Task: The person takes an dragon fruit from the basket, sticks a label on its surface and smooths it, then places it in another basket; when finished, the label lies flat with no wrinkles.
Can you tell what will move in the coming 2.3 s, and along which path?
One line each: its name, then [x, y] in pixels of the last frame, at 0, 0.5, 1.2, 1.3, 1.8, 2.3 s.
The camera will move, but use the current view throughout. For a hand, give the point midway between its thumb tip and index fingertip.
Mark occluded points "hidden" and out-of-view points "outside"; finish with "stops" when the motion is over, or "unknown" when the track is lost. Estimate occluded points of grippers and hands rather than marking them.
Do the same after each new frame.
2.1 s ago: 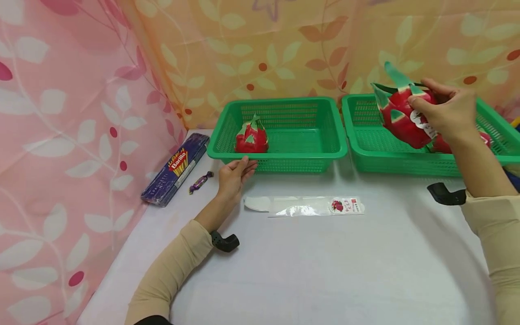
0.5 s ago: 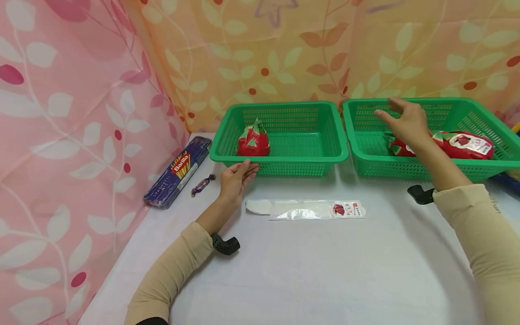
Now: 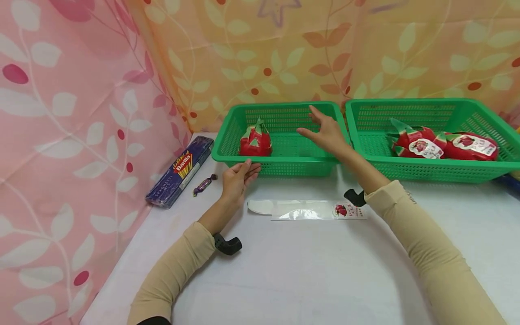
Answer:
right hand: [303, 116] [264, 122] [249, 128] [248, 129] [250, 130] [245, 133]

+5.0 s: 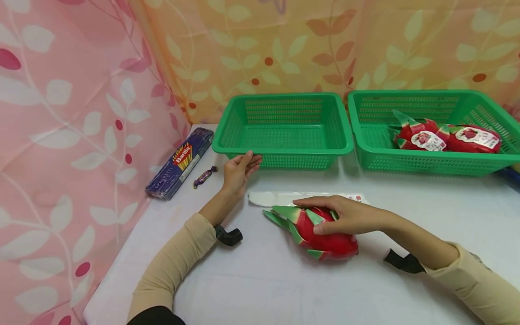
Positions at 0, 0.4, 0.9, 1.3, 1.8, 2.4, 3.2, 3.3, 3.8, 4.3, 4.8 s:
white printed fruit label: [353, 199] [353, 199] [348, 201] [336, 189] [330, 186] [346, 162] [334, 183] [334, 185] [353, 245] [347, 238] [342, 237]
glossy white label backing strip: [298, 197] [298, 197] [310, 195] [306, 184] [302, 184] [295, 190] stops
left hand: [252, 152] [255, 153] [291, 175] [307, 174] [307, 172] [307, 177] [326, 175] [325, 178] [335, 242] [327, 238] [334, 237]
right hand: [304, 217] [336, 186] [343, 199] [326, 182] [322, 179] [346, 152] [338, 176] [344, 183] [359, 235] [354, 232] [350, 236]

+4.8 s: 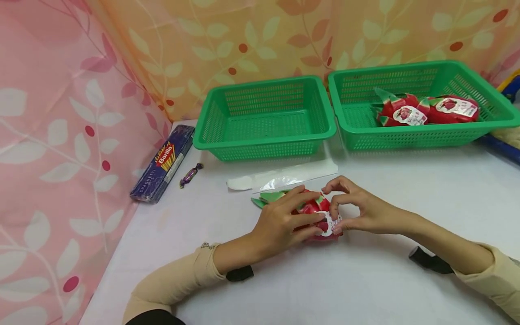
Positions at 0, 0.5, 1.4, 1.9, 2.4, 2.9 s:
left hand: [322, 224] [316, 226] [312, 226] [263, 157] [242, 146] [243, 147]
right hand: [337, 222] [340, 218] [336, 209] [300, 209] [289, 207] [296, 196]

